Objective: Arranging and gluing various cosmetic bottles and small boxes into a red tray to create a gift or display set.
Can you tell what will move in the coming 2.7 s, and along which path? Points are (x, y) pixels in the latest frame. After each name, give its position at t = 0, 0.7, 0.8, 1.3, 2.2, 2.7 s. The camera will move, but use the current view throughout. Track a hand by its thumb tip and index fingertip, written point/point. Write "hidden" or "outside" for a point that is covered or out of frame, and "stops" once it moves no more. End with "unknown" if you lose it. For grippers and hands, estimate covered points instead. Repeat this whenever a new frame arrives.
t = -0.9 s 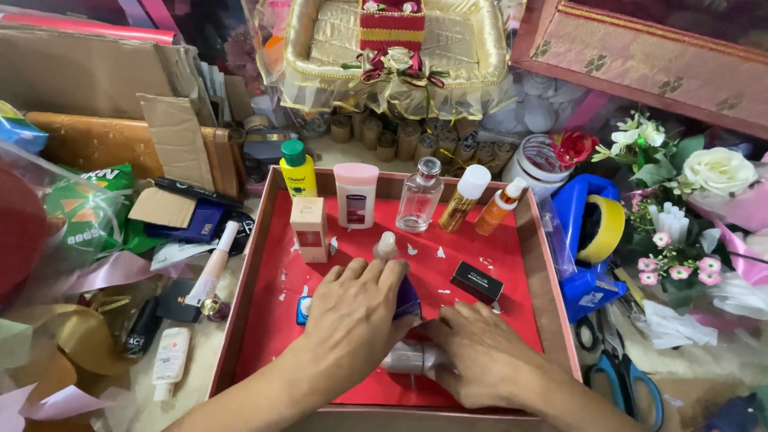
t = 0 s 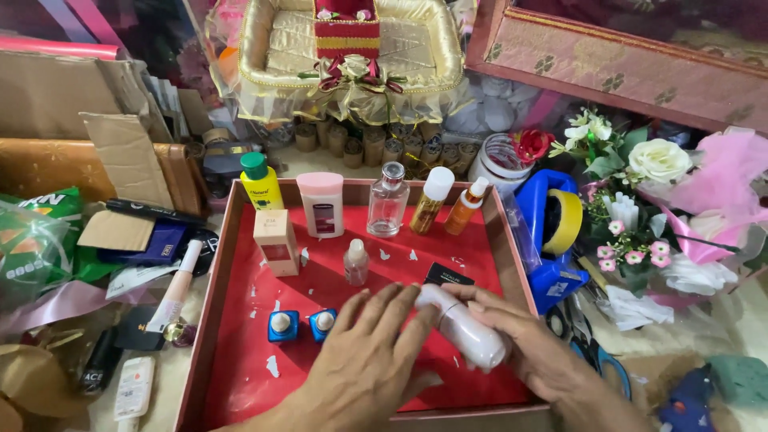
pale pink roll-on bottle: (461, 326) (453, 366) (460, 367) (472, 345) (465, 348) (463, 345)
strip of clear tape: hidden hidden hidden (563, 258) (571, 278) (565, 280)
left hand: (438, 374)/(430, 306) (447, 379)/(453, 335) (447, 377)/(459, 334) (459, 354)/(469, 320) (458, 365)/(462, 319) (457, 360)/(461, 318)
right hand: (468, 311)/(442, 290) (587, 270)/(591, 262) (582, 266)/(581, 267) (564, 261)/(563, 268) (578, 294)/(576, 294) (561, 288)/(562, 308)

